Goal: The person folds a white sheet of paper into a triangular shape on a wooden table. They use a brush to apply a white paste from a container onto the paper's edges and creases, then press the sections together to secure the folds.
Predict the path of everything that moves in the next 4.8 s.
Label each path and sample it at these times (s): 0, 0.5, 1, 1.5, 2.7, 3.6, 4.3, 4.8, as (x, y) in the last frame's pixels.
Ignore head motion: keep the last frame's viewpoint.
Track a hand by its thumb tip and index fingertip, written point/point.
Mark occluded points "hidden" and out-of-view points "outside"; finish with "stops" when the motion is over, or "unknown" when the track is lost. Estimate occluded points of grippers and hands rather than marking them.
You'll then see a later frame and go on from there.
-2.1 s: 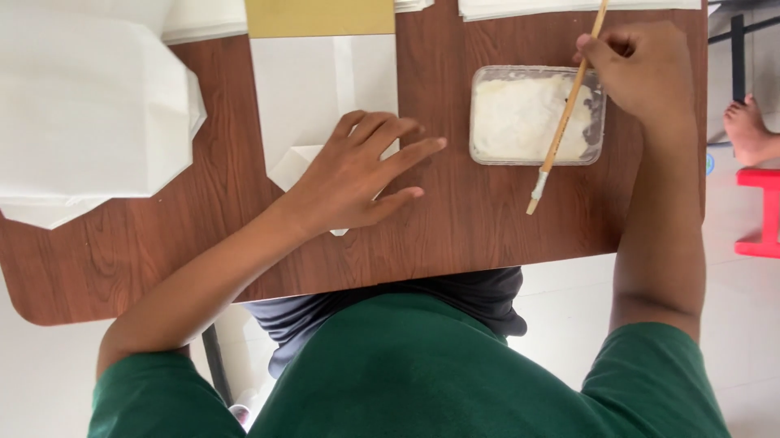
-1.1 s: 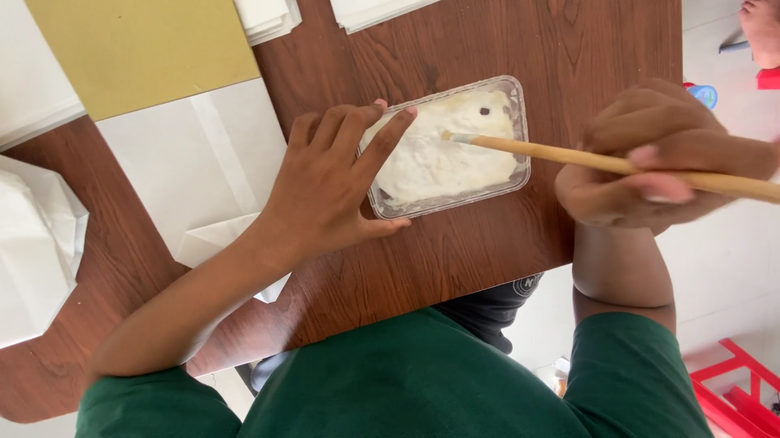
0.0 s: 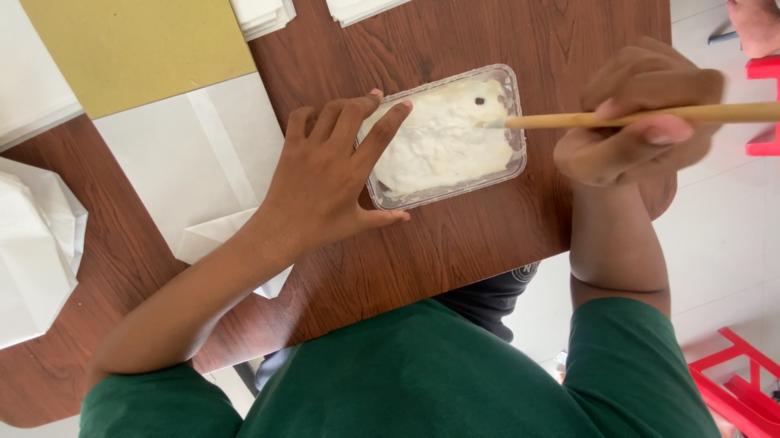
wooden paste brush: (646, 117) (594, 21) (470, 127) (285, 287) (312, 359) (329, 297) (315, 343) (322, 331)
left hand: (407, 220)/(404, 105) (424, 221)/(391, 88) (333, 184)/(295, 173) (271, 215)/(234, 213) (252, 204)/(231, 212) stops
right hand: (671, 117)/(618, 97) outside/(641, 21) unknown

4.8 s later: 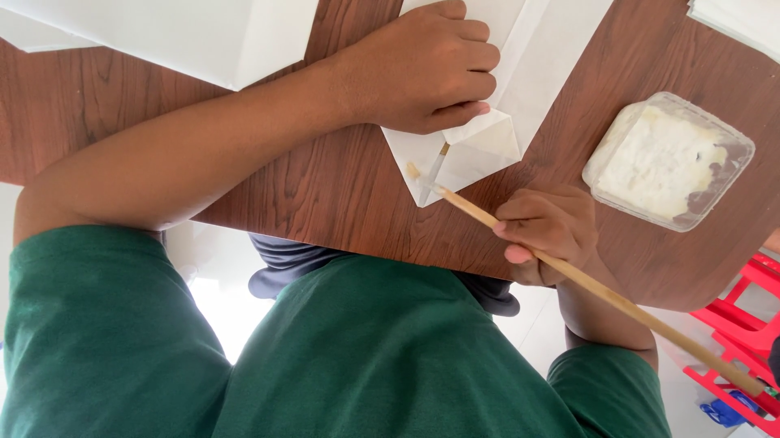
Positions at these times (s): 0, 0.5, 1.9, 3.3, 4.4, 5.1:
wooden paste brush: (567, 270) (579, 270) (591, 262) (550, 304) (599, 277) (570, 258)
right hand: (520, 256)/(509, 234) (519, 255)/(510, 236) (548, 257)/(531, 239) (507, 286)/(517, 265) (563, 267)/(545, 245) (510, 247)/(495, 228)

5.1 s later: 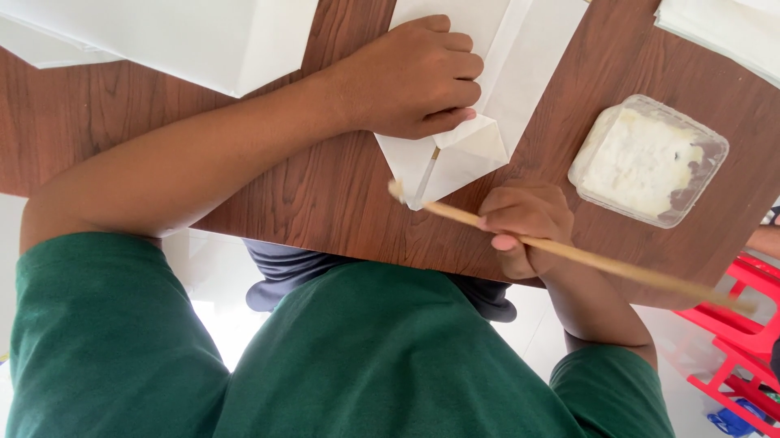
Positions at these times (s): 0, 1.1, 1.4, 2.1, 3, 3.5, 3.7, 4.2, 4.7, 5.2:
wooden paste brush: (561, 248) outside outside outside outside outside outside outside (669, 169) (623, 274)
left hand: (475, 109)/(436, 104) (591, 190)/(598, 130) (564, 213)/(684, 111) (539, 177)/(683, 95) (560, 198)/(717, 109) (558, 196)/(719, 101) (552, 197)/(703, 100) (584, 142)/(645, 50) (507, 111)/(551, 16) (511, 116)/(558, 15)
right hand: (503, 240)/(488, 224) outside outside/(765, 181) outside/(751, 182) outside outside outside outside (715, 191)/(630, 178) (585, 267)/(556, 240)

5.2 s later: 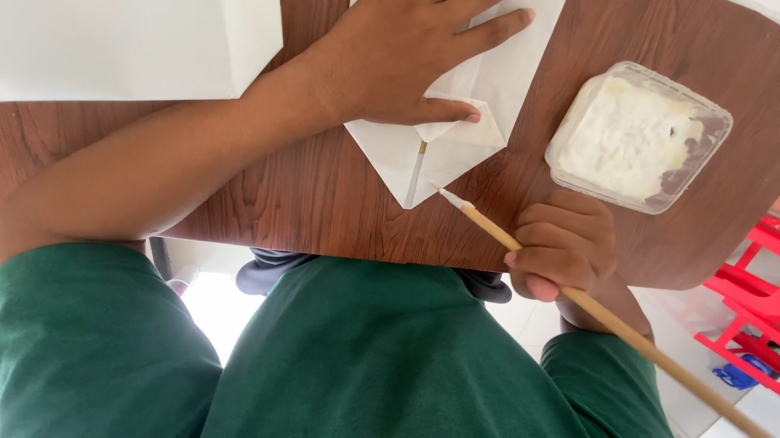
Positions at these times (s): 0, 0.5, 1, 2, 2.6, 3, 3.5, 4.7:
wooden paste brush: (583, 299) (549, 323) (591, 325) (603, 249) (574, 336) (555, 331) (578, 339) (547, 310)
right hand: (544, 294)/(521, 257) (501, 319)/(487, 275) (526, 310)/(502, 273) (538, 231)/(510, 215) (511, 313)/(498, 277) (507, 326)/(491, 282) (511, 317)/(491, 281) (494, 283)/(473, 255)

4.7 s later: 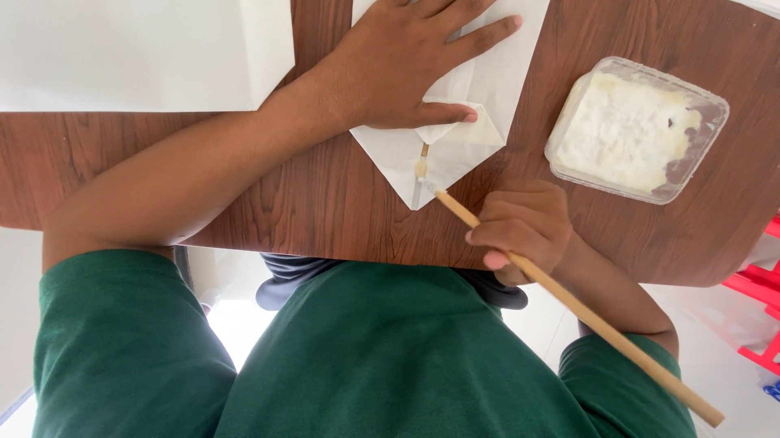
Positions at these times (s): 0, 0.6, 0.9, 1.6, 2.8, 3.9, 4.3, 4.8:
wooden paste brush: (548, 283) (555, 300) (653, 174) (698, 128) (675, 130) stops
folded white paper bag: (451, 66) (451, 66) (451, 66) (451, 66) (451, 66) (439, 56) stops
left hand: (476, 116)/(514, 18) (475, 117)/(515, 19) (492, 119)/(527, 19) (502, 115)/(538, 20) (466, 80)/(499, 35) (402, 177)/(378, 176) (395, 178)/(374, 170) (404, 171)/(391, 161)
right hand: (496, 261)/(477, 242) (494, 260)/(486, 241) (550, 202)/(525, 199) (695, 92)/(670, 136) (431, 231)/(453, 229) (422, 201)/(438, 191) (461, 177)/(465, 178) (460, 163)/(461, 167)

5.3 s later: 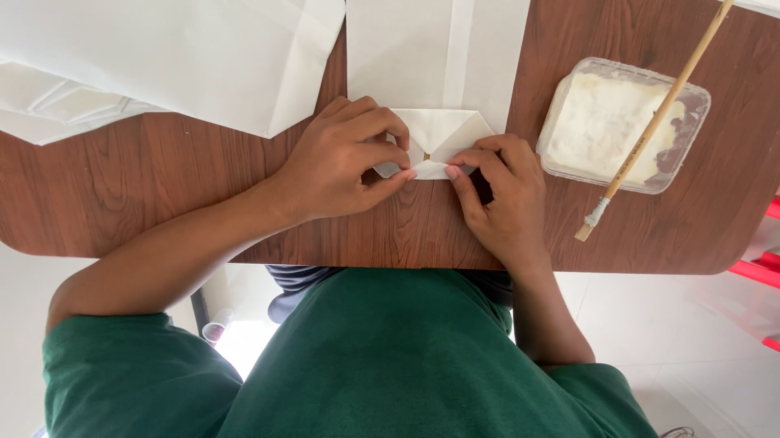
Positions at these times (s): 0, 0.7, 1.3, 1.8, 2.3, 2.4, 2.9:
left hand: (409, 167)/(402, 169) (410, 157)/(403, 162) (411, 144)/(398, 151) (412, 145)/(413, 137) (406, 157)/(426, 145) (405, 157)/(424, 146) (401, 164)/(421, 137)
right hand: (451, 161)/(454, 164) (444, 152)/(447, 158) (440, 142)/(443, 150) (438, 144)/(447, 150) (429, 140)/(451, 139) (429, 140)/(451, 140) (459, 177)/(450, 148)

